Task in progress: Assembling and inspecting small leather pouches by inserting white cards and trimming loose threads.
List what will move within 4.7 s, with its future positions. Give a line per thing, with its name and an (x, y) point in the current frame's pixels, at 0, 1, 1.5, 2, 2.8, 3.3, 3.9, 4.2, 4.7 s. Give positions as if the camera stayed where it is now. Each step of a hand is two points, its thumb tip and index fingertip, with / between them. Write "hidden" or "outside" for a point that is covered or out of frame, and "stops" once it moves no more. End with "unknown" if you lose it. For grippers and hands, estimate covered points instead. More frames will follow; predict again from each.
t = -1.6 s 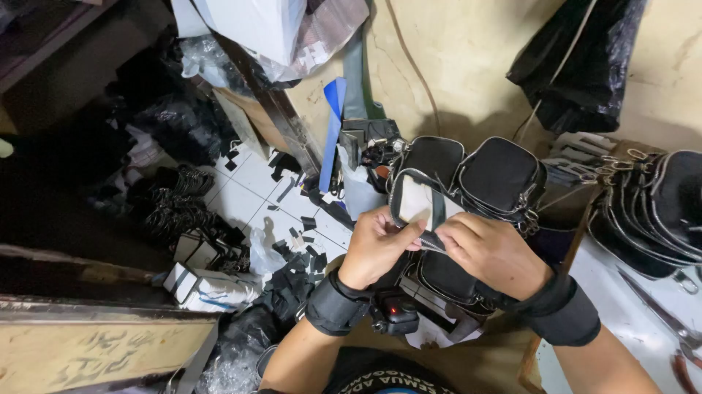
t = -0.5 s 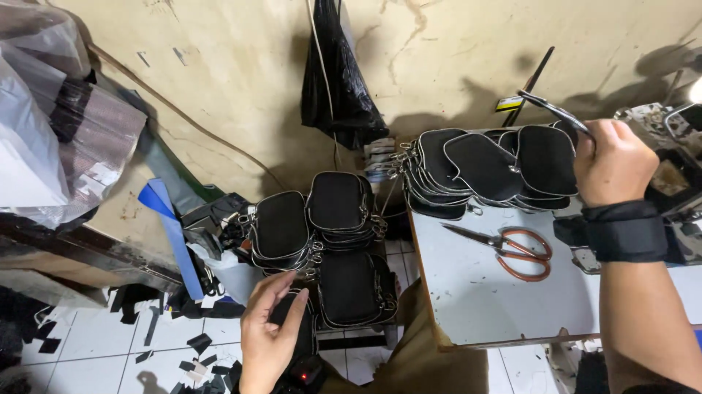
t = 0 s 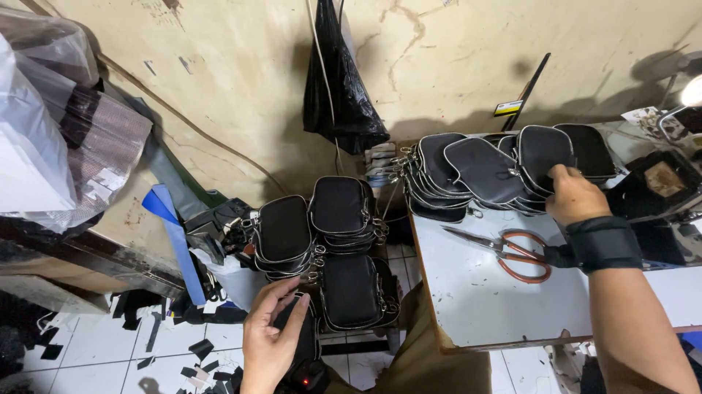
black zippered leather pouch with white card: (296, 323) (296, 323) (296, 323) (296, 323) (282, 326) (291, 327) (301, 310) (337, 281) (340, 280)
left hand: (303, 300)/(298, 279) (305, 305)/(301, 283) (305, 307)/(302, 284) (304, 304)/(302, 284) (264, 319)/(251, 308) (279, 327)/(253, 326) (280, 301)/(263, 290) (315, 281)/(294, 278) (336, 307)/(310, 278)
right hand: (557, 200)/(551, 177) (535, 193)/(530, 191) (526, 175)/(576, 158) (537, 172)/(569, 152) (311, 286)/(302, 267) (317, 271)/(309, 253) (332, 242)/(322, 223) (329, 238)/(322, 221) (326, 240)/(321, 225)

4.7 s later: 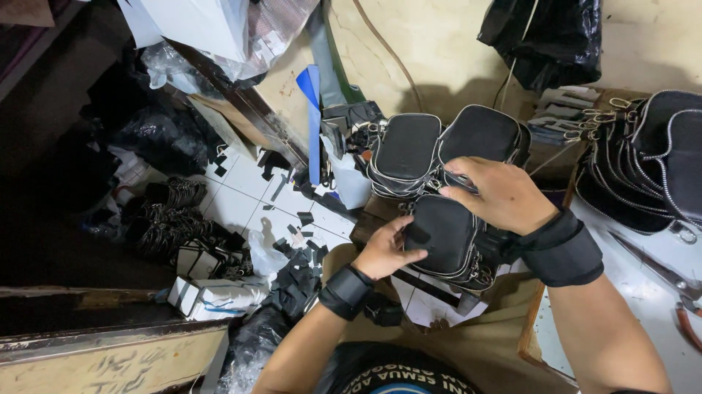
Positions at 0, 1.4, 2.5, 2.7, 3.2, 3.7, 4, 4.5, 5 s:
black zippered leather pouch with white card: (441, 233) (438, 199) (416, 189) (418, 198) (405, 224) (409, 230) (408, 233) (409, 240) (406, 241)
left hand: (427, 256)/(412, 218) (398, 177)/(399, 173) (400, 211)/(390, 238) (402, 215)/(406, 225) (389, 209)/(396, 205) (390, 210)/(392, 200) (390, 212)/(392, 204) stops
right hand: (447, 189)/(449, 171) (451, 178)/(448, 172) (426, 198)/(441, 171) (426, 192)/(428, 186) (429, 202)/(430, 200) (436, 193)/(433, 195) (426, 195)/(421, 189) (425, 205)/(423, 202) (420, 204)/(418, 200)

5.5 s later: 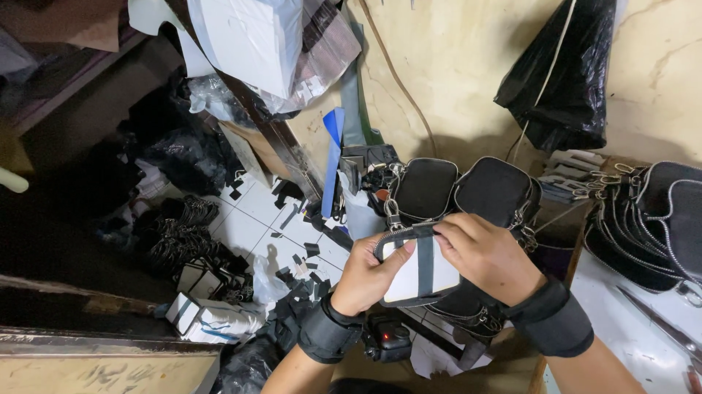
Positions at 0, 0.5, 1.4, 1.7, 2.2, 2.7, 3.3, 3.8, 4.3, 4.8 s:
right hand: (439, 235)/(437, 234) (442, 233)/(440, 230) (443, 234)/(441, 235) (439, 233)/(438, 238) (443, 236)/(442, 241) (444, 235)/(443, 238) (440, 236)/(437, 239) (462, 229)/(463, 236) (440, 236)/(440, 239) (429, 241)/(415, 231)

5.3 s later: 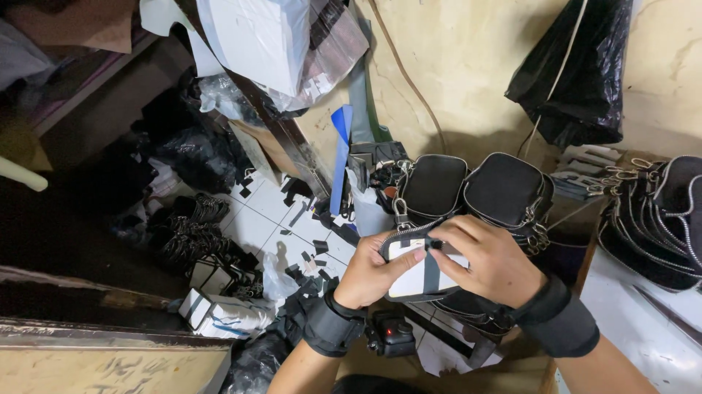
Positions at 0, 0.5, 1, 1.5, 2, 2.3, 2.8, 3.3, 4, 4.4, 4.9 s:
black zippered leather pouch with white card: (429, 264) (427, 263) (425, 258) (419, 248) (423, 250) (424, 256) (421, 258) stops
right hand: (433, 250)/(432, 238) (430, 242)/(428, 241) (435, 238)/(433, 239) stops

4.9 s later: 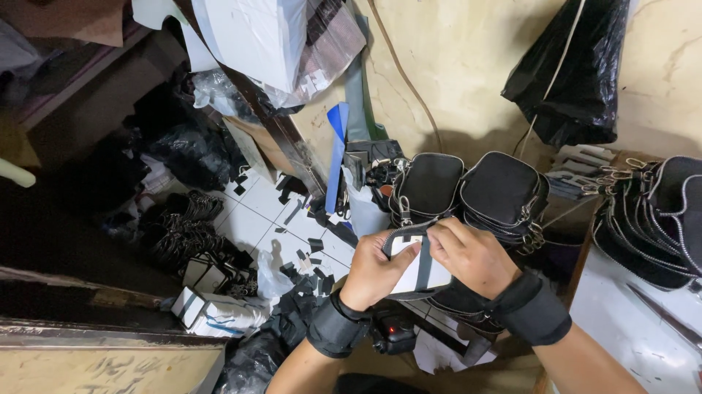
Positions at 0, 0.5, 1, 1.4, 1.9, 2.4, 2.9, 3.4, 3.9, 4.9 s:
black zippered leather pouch with white card: (423, 260) (423, 261) (424, 261) (424, 260) (438, 233) (429, 211) (429, 254) stops
left hand: (423, 238)/(425, 239) (425, 237)/(425, 239) (424, 241)/(424, 246) (423, 239)/(423, 236) (415, 236)/(395, 205) (416, 215)/(417, 207) (424, 239)/(423, 229) (423, 243)/(421, 234) stops
right hand: (435, 234)/(434, 238) (422, 240)/(419, 220) (425, 235)/(428, 235) (441, 226)/(441, 221) (469, 203)/(476, 182) (464, 214)/(474, 200) (435, 229)/(433, 218) (443, 225)/(438, 224) (447, 224)/(442, 222) (445, 234)/(448, 229)

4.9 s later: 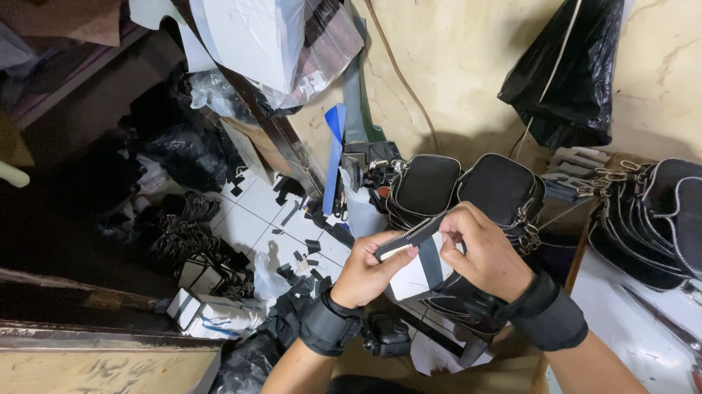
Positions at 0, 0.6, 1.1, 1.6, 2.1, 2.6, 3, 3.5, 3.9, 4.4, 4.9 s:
right hand: (442, 236)/(445, 231) (436, 239)/(436, 234) (445, 231)/(444, 231) (443, 229)/(440, 224) (440, 238)/(418, 219) (432, 241)/(426, 236) (430, 238)/(427, 239) (430, 247)/(426, 244) (426, 244)/(422, 232) (428, 242)/(430, 240) (427, 240)/(422, 234)

